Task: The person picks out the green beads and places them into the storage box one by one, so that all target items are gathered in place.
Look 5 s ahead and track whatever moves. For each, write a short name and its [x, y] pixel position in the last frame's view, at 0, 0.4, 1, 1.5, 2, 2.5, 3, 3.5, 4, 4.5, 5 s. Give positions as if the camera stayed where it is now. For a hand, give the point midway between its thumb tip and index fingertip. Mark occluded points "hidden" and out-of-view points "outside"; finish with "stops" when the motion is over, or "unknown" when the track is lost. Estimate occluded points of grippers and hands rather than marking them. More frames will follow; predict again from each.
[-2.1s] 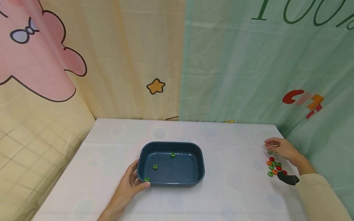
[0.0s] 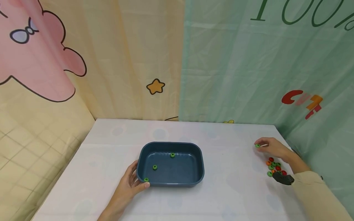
green bead: [258, 145] [245, 144] [226, 142] [212, 142] [199, 142] [186, 139] [169, 139] [161, 142] [160, 152] stops
right hand: [256, 148] [242, 147] [224, 145] [211, 145] [197, 144] [184, 142] [166, 142] [158, 145] [159, 142] [171, 142] [185, 141]

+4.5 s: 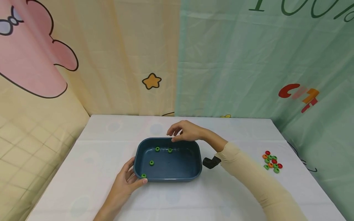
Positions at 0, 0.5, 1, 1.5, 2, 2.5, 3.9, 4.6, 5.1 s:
right hand: [168, 139] [183, 137] [194, 136] [207, 135] [222, 136] [241, 137] [277, 159] [274, 159] [272, 153]

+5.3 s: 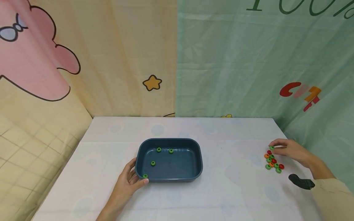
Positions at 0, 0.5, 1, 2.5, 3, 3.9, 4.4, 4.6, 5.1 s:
green bead: [272, 148] [258, 145] [243, 143] [210, 140] [195, 138] [168, 139] [161, 149] stops
right hand: [271, 150] [257, 147] [241, 145] [208, 143] [192, 142] [166, 142] [165, 139] [169, 139] [179, 139]

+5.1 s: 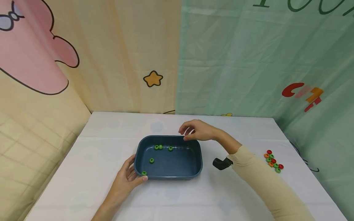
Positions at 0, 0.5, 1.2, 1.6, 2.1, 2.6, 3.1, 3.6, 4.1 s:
right hand: [180, 137] [191, 137] [210, 137] [218, 137] [234, 139] [252, 142] [270, 153] [277, 167] [276, 170]

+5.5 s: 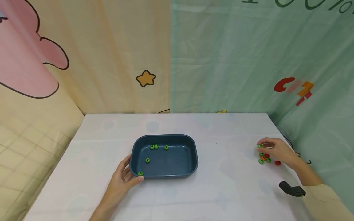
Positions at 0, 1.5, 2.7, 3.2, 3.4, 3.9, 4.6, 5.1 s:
green bead: [259, 146] [211, 131] [169, 132] [161, 134] [159, 135] [159, 152] stops
right hand: [257, 148] [209, 134] [166, 136] [157, 138] [156, 138] [160, 136] [176, 134] [190, 133]

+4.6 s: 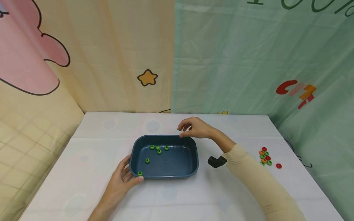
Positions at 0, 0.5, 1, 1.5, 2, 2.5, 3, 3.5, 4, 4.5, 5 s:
green bead: [269, 163] [269, 163] [269, 163] [269, 163] [269, 163] [269, 163] [269, 163] [269, 163] [269, 163] [272, 162] [267, 153]
right hand: [177, 134] [191, 134] [203, 135] [216, 135] [228, 138] [240, 141] [254, 148] [271, 156] [270, 165] [269, 164] [264, 154]

